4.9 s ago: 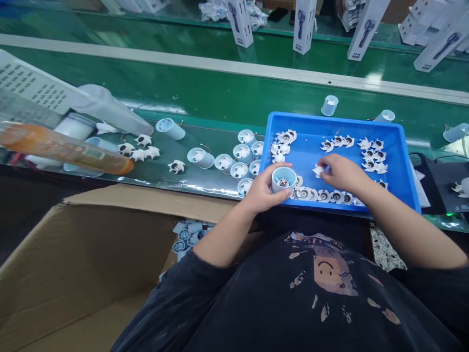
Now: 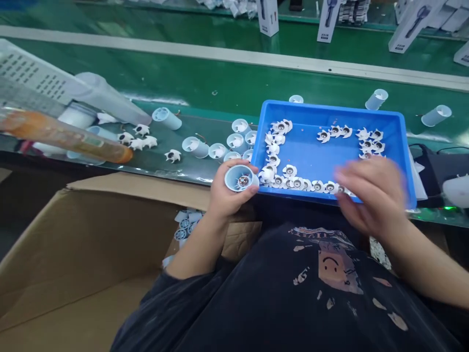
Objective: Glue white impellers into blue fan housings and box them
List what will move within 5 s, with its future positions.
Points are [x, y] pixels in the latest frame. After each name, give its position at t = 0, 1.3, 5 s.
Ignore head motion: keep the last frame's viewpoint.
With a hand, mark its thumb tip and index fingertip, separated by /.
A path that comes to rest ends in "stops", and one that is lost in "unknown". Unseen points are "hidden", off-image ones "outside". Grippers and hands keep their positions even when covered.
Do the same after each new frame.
light blue fan housing: [240, 180] [275, 187] [302, 97]
large white glue tube: [457, 191] hidden outside
left hand: [260, 187]/[245, 165] [284, 201]/[277, 171] [391, 249]/[376, 216]
right hand: [319, 179]/[319, 160] [300, 170]/[290, 167] unknown

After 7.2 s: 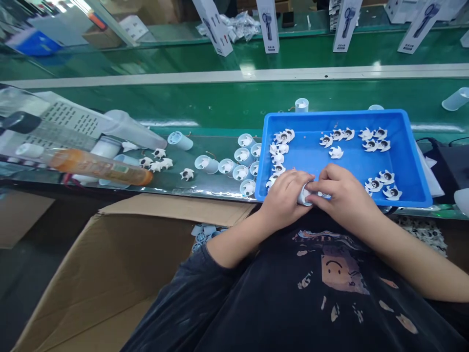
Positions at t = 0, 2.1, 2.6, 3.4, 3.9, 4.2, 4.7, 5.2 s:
light blue fan housing: [305, 195] [263, 112] stops
light blue fan housing: hidden hidden [65, 234] [338, 210] [348, 210] [269, 183] [285, 182] [297, 197]
large white glue tube: [462, 200] [462, 200] [462, 200] outside outside hidden hidden hidden
white impeller: [336, 153] [336, 153] [336, 153] [336, 153] [336, 153] [336, 153] [334, 151] [322, 166]

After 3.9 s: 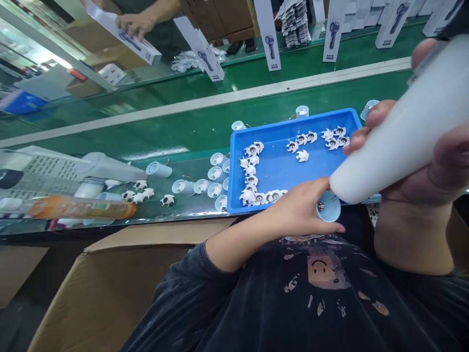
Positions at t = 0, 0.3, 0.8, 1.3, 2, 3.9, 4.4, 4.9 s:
light blue fan housing: [328, 206] [252, 193] [268, 190] [281, 203] [283, 204] [223, 132] stops
large white glue tube: [407, 127] hidden hidden hidden hidden hidden hidden [401, 157]
white impeller: [302, 155] [302, 155] [304, 152] [292, 169] [266, 204] hidden hidden hidden
left hand: [341, 228]/[340, 195] [260, 200]/[256, 184] [258, 203]/[251, 178] [270, 218]/[266, 190] [276, 208]/[270, 190] unknown

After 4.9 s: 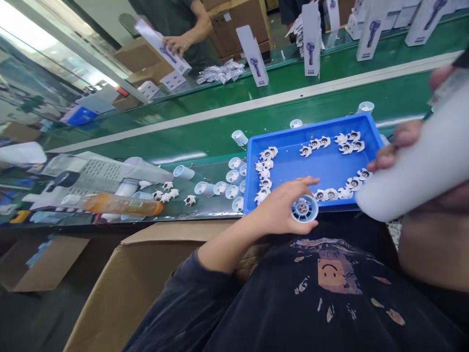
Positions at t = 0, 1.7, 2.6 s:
light blue fan housing: [304, 208] [276, 190] [287, 195]
large white glue tube: [421, 161] [460, 157] [460, 157]
left hand: [315, 221]/[316, 201] [283, 196]/[280, 179] [299, 208]/[292, 181]
right hand: [429, 120]/[391, 81] [348, 151]/[349, 136] [306, 177]/[303, 181]

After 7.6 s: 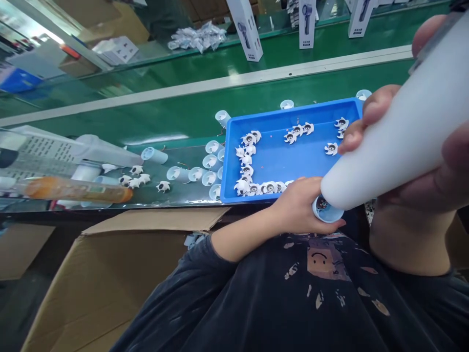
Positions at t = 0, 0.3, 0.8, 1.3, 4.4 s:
light blue fan housing: [328, 208] [330, 208] [326, 202] [253, 171] [212, 115]
large white glue tube: [403, 127] [397, 136] [394, 127] [404, 151] hidden
left hand: [343, 222]/[336, 202] [342, 222]/[335, 201] [332, 218]/[336, 187] [260, 179]/[247, 161] unknown

